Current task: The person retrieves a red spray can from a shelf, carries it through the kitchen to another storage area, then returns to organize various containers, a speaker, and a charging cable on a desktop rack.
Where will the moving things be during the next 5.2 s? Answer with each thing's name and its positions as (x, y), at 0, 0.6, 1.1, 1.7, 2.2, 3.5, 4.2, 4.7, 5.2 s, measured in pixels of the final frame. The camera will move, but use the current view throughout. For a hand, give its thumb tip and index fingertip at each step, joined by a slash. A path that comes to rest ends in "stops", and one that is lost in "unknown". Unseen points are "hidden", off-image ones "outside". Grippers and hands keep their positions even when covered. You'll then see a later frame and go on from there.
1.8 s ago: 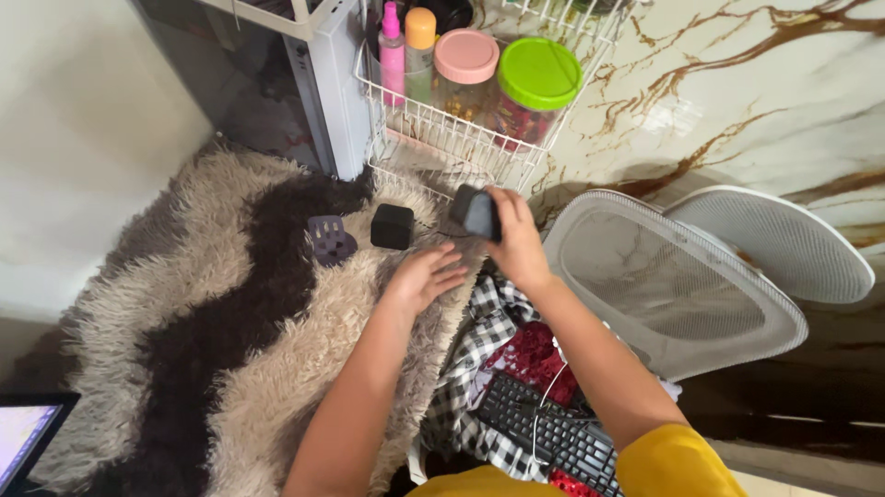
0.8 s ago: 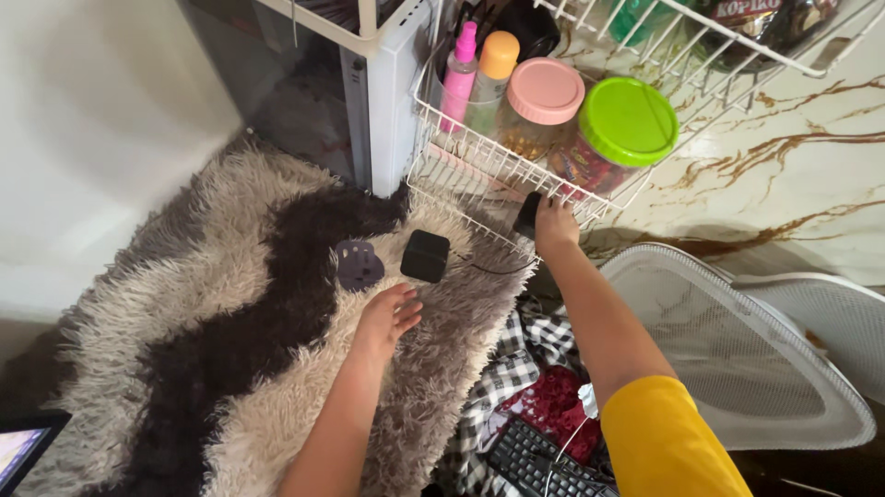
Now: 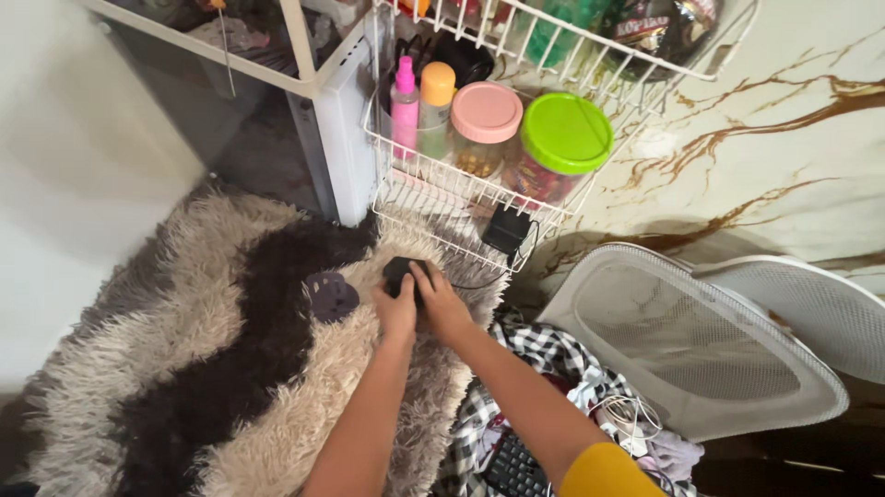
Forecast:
black cube speaker: (404, 277) (471, 311) (491, 318) (488, 313) (494, 280) (506, 226) stops
left hand: (408, 276)/(390, 278) (437, 296)/(447, 280) (442, 288)/(479, 303) (448, 284)/(483, 305) (414, 290)/(433, 295) (431, 384)/(405, 308) stops
right hand: (426, 311)/(416, 267) (473, 346)/(484, 297) (527, 339)/(491, 308) (497, 327)/(495, 276) (495, 292)/(520, 265) (479, 232)/(519, 220) (535, 242)/(533, 210) (520, 231)/(529, 214) (527, 246)/(507, 205)

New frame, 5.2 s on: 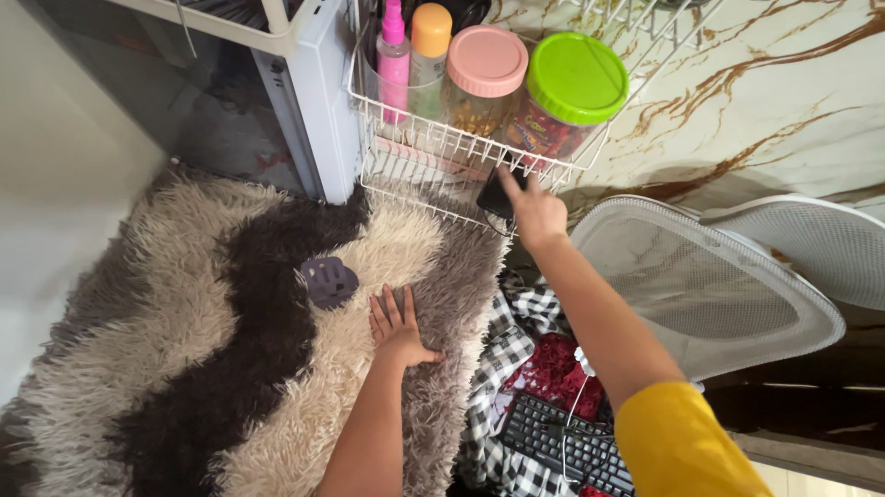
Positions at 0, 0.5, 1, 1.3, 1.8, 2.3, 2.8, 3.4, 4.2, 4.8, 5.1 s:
black cube speaker: (499, 193) (496, 191) (494, 184) (471, 171) (460, 181) (466, 179) (466, 179) (470, 178) (455, 193) (462, 178) (466, 178)
right hand: (527, 208)/(503, 166) (506, 199)/(500, 175) (508, 206)/(489, 176) (481, 200)/(485, 158) (467, 193)/(464, 156) (473, 234)/(493, 229) (506, 236)/(502, 231) (443, 184)/(465, 160) (470, 186)/(445, 171) (467, 199)/(470, 158) (488, 218)/(501, 174)

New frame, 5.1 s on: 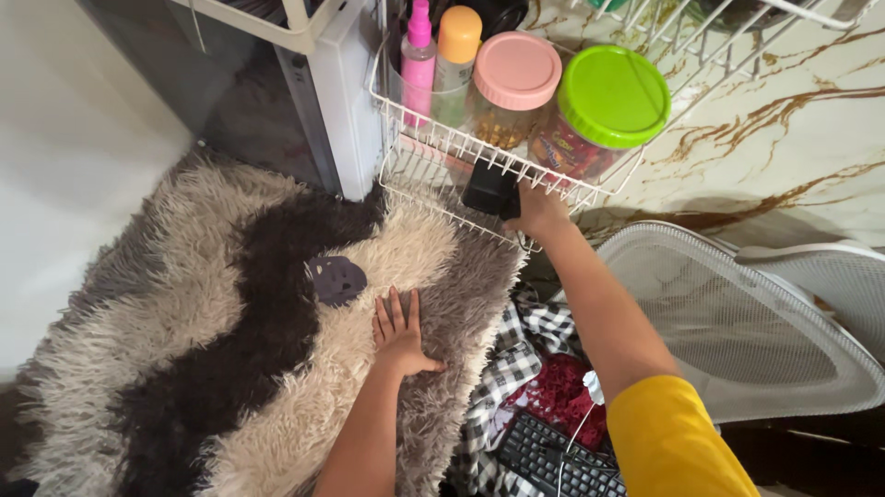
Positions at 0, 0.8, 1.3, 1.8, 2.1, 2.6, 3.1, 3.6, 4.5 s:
black cube speaker: (513, 204) (519, 223) (529, 224) stops
black cube speaker: (488, 188) (488, 188) (475, 186) (508, 185) (480, 205) (674, 255) (595, 265) (524, 225) (526, 207)
right hand: (506, 230)/(524, 186) (522, 239)/(531, 211) (478, 211)/(494, 172) (509, 204)/(534, 192) (485, 234)/(506, 184) (652, 286)/(712, 251) (596, 308)/(617, 280) (541, 276)/(549, 248) (550, 255)/(559, 228)

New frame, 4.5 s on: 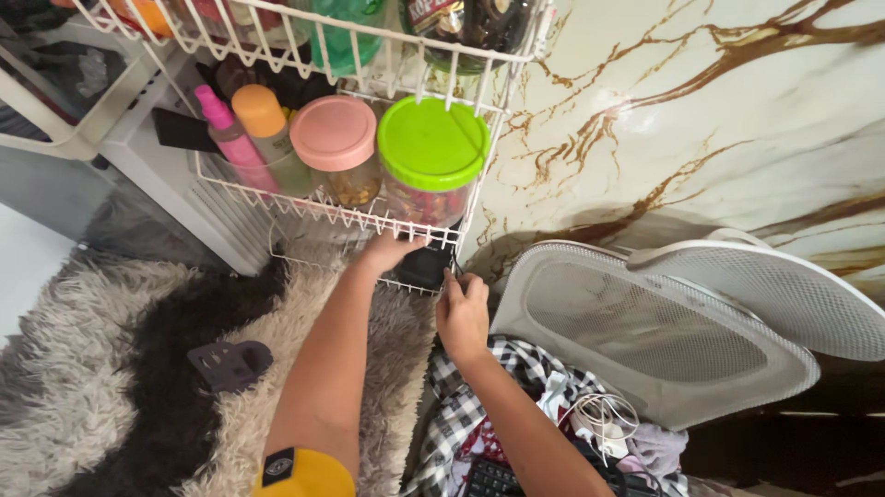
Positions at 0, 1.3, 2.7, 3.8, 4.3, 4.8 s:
purple hair claw clip: (231, 364) (231, 364) (319, 276) (385, 244) stops
left hand: (426, 243)/(411, 225) (440, 237)/(415, 210) (279, 416)/(206, 387) (283, 414)/(215, 379) (396, 445)/(380, 400) outside/(480, 484)
right hand: (444, 296)/(447, 268) (444, 293)/(446, 270) (330, 284)/(337, 270) (480, 357)/(465, 338) (651, 472)/(641, 447) outside/(643, 472)

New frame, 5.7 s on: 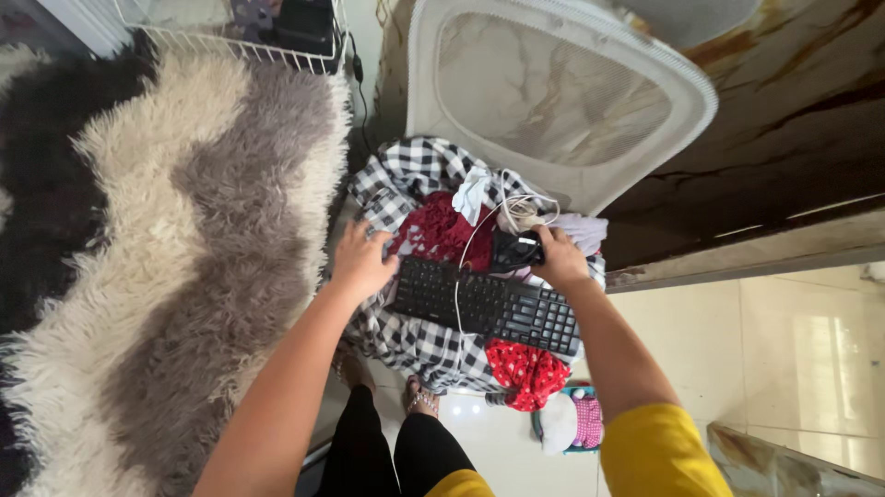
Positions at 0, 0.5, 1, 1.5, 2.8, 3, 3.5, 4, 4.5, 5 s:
coiled black power cable: (517, 250) (514, 183) (246, 94) (185, 106) (161, 11) (162, 16) (158, 10) stops
left hand: (395, 259)/(390, 236) (481, 256)/(455, 181) (151, 77)/(171, 65) (110, 62)/(139, 69) (146, 19)/(126, 23) (142, 31)/(163, 53) (229, 94)/(257, 98) (420, 177)/(424, 182) (425, 200)/(428, 204) (466, 177)/(453, 151)
right hand: (535, 273)/(536, 232) (523, 226)/(524, 155) (218, 96)/(258, 55) (119, 98)/(155, 97) (175, 17)/(190, 12) outside (228, 75)/(210, 29) (498, 218)/(526, 190) (495, 231)/(523, 211) (527, 224)/(526, 201)

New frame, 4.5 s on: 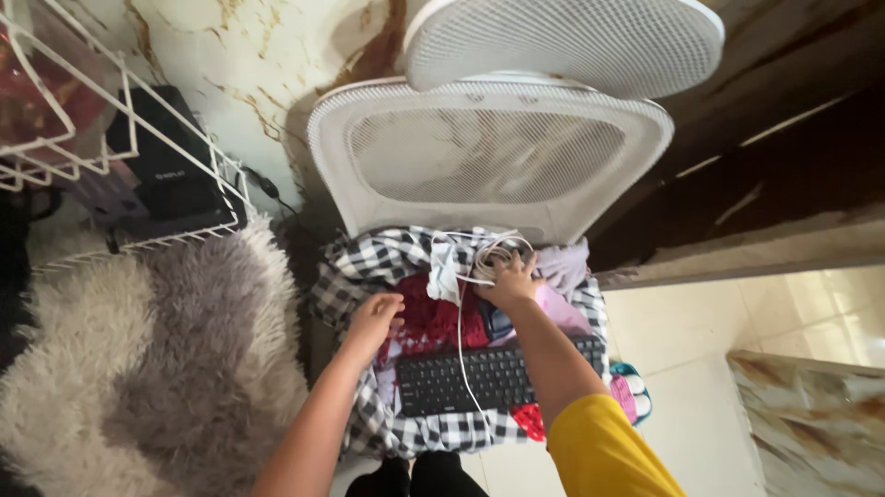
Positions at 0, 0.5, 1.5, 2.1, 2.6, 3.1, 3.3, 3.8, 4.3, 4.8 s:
white charger with cable: (498, 262) (500, 266) (86, 292) (29, 198) outside outside outside outside outside outside
left hand: (394, 301)/(399, 298) (433, 284)/(408, 254) (109, 351)/(211, 294) (95, 349)/(100, 323) (40, 345)/(41, 324) outside outside outside outside outside
right hand: (477, 294)/(497, 260) (508, 278)/(498, 255) (123, 303)/(72, 271) (28, 218)/(45, 188) (75, 257)/(63, 211) (177, 298)/(187, 303) (11, 313)/(33, 317) outside outside outside

